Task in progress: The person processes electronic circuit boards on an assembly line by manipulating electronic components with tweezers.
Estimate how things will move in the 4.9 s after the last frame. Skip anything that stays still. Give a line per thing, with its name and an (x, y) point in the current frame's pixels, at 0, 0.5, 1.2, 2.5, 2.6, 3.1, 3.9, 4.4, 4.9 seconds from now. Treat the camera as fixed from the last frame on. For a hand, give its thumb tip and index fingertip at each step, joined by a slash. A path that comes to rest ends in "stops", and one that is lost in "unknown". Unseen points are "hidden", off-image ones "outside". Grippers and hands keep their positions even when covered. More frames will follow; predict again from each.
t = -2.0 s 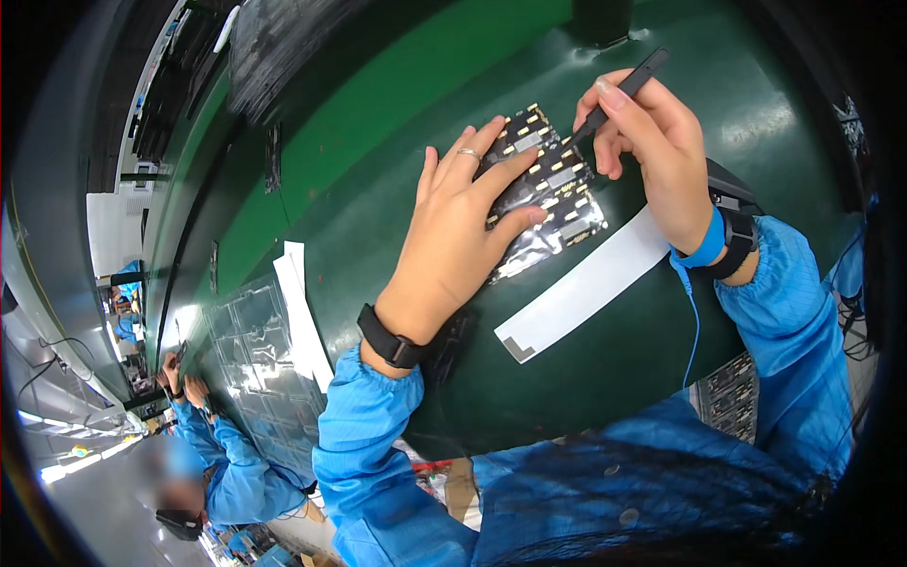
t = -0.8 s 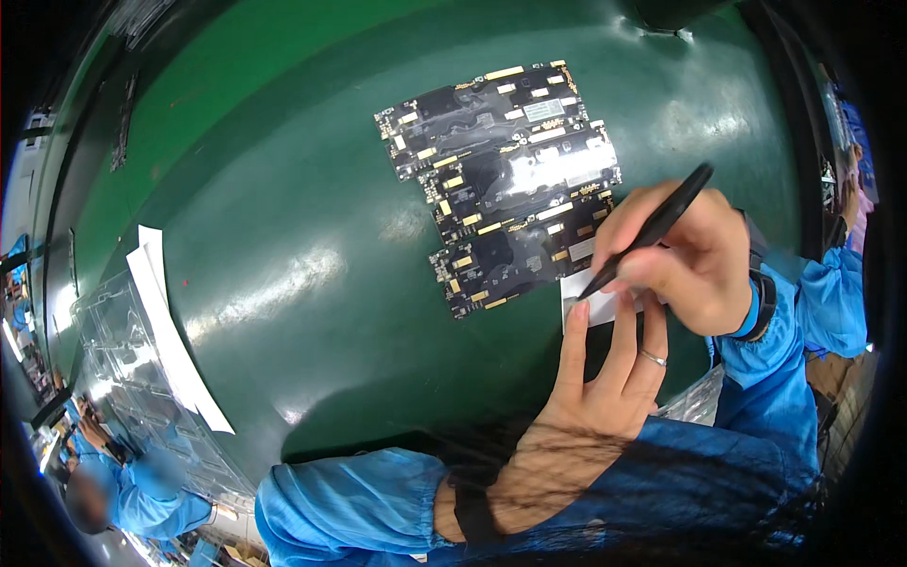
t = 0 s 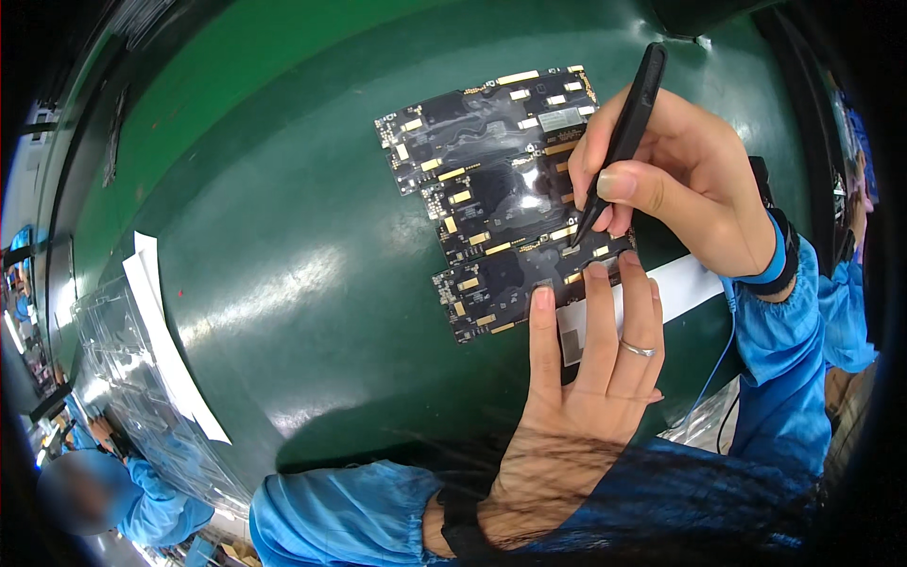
black tweezers: (621, 145) (625, 150) (652, 258) (657, 148) (662, 148) (643, 283) (668, 188) (665, 185) (662, 184)
black circuit board: (527, 283) (527, 283) (511, 288) (521, 275) (522, 276) (504, 282) stops
white sticker backing strip: (669, 289) (669, 289) (669, 289) (669, 289) (669, 289) (643, 306) (656, 297) stops
left hand: (644, 392)/(642, 294) (629, 382)/(602, 278) (611, 432)/(608, 378) (633, 387)/(618, 297) (639, 388)/(620, 293) (634, 435)/(636, 368) (642, 400)/(623, 315) (642, 403)/(626, 318) (644, 398)/(624, 308)
right hand: (606, 173)/(588, 159) (612, 195)/(593, 168) (624, 300)/(617, 264) (648, 177)/(629, 161) (649, 181)/(631, 164) (620, 316)/(611, 291) (656, 208)/(638, 192) (650, 213)/(633, 191) (646, 211)/(627, 190)

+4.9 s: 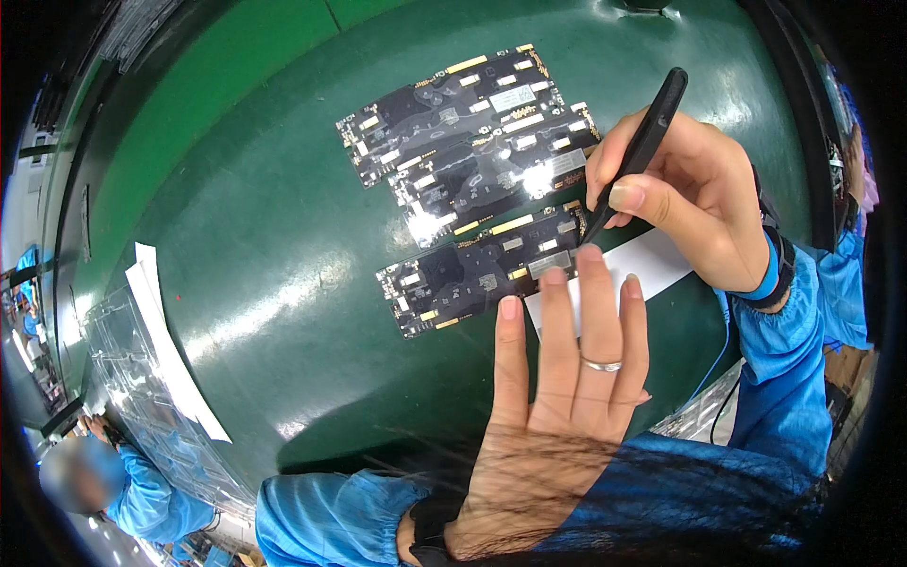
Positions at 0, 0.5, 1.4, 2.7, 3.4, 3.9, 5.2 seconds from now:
black tweezers: (638, 156) (681, 125) (629, 194) (650, 243) (617, 263) (568, 46) (602, 222)
black circuit board: (485, 268) (530, 305) (494, 314) (224, 23) (195, 23) stops
white sticker backing strip: (641, 265) (641, 265) (641, 265) (641, 265) (625, 295) (668, 257) (617, 293)
left hand: (644, 388)/(614, 293) (500, 352)/(478, 269) (580, 399)/(565, 334) (226, 104)/(148, 55) (586, 438)/(586, 375) (612, 331)/(574, 212) (623, 411)/(619, 348)
right hand: (623, 186)/(603, 167) (678, 136)/(641, 112) (612, 233)/(603, 226) (624, 290)/(609, 260) (592, 316)/(587, 287) (556, 57)/(535, 60) (588, 275)/(574, 245)

